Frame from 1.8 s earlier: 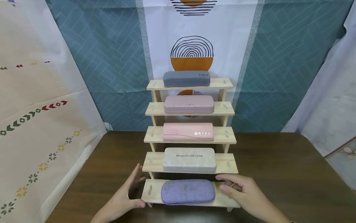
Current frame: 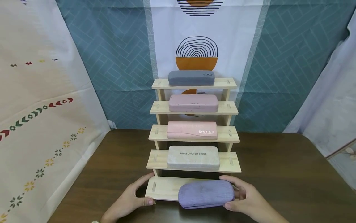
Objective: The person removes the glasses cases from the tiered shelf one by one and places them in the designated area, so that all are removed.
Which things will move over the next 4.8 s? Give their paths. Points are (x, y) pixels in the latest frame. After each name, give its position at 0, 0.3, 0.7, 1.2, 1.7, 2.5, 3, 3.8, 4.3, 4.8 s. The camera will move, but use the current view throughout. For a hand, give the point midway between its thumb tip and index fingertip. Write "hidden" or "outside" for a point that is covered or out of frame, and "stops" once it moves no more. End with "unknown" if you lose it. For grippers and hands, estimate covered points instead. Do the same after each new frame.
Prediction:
purple fabric glasses case: (206, 194) (215, 195) (236, 193) (254, 191) (270, 190) (288, 196) (293, 199) (294, 202) stops
right hand: (220, 191) (230, 192) (252, 190) (269, 189) (287, 190) (304, 195) (309, 197) (310, 192) (282, 168) (245, 161)

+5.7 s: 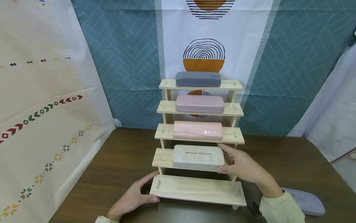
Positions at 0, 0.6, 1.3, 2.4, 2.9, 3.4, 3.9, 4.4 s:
white glasses case with black lettering: (199, 157) (203, 160) (239, 162) (272, 159) (285, 162) (290, 173) (291, 175) (289, 178)
right hand: (215, 155) (218, 161) (255, 159) (288, 158) (299, 161) (303, 169) (304, 168) (297, 171)

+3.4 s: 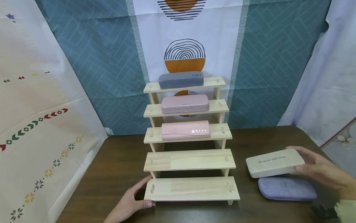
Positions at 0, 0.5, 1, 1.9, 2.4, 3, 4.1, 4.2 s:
white glasses case with black lettering: (275, 163) (277, 165) (276, 168) (275, 169) (274, 171) (266, 172) stops
right hand: (290, 157) (292, 156) (286, 160) (285, 164) (284, 165) (265, 142) (200, 131) (200, 131)

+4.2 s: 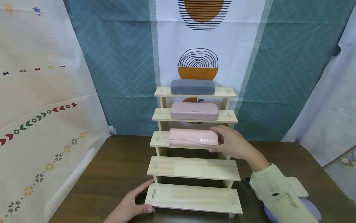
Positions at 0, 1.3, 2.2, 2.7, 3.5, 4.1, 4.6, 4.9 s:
pink flap glasses case with shiny logo: (194, 138) (226, 139) (239, 140) (249, 142) (265, 143) (274, 152) (279, 157) (278, 162)
right hand: (208, 139) (240, 136) (254, 139) (263, 142) (279, 147) (285, 153) (287, 157) (284, 159)

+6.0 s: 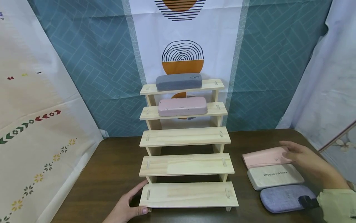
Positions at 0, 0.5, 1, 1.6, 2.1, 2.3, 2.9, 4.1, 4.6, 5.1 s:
mauve hard glasses case: (182, 107) (182, 107) (182, 107) (182, 107) (183, 107) (183, 107) (191, 107) (217, 109) (229, 109) (239, 111)
right hand: (279, 148) (280, 145) (268, 125) (214, 98) (196, 104) (196, 105) (204, 105) (231, 106) (244, 107) (254, 109)

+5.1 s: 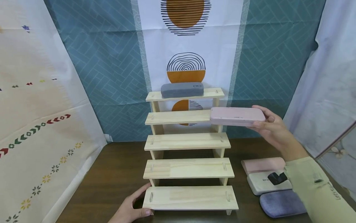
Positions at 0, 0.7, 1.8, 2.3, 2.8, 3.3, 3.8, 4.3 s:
mauve hard glasses case: (238, 116) (246, 117) (248, 119) (252, 119) (257, 127) (258, 137) (258, 147) (258, 149)
right hand: (251, 115) (260, 117) (261, 121) (265, 121) (271, 128) (271, 137) (268, 144) (272, 148)

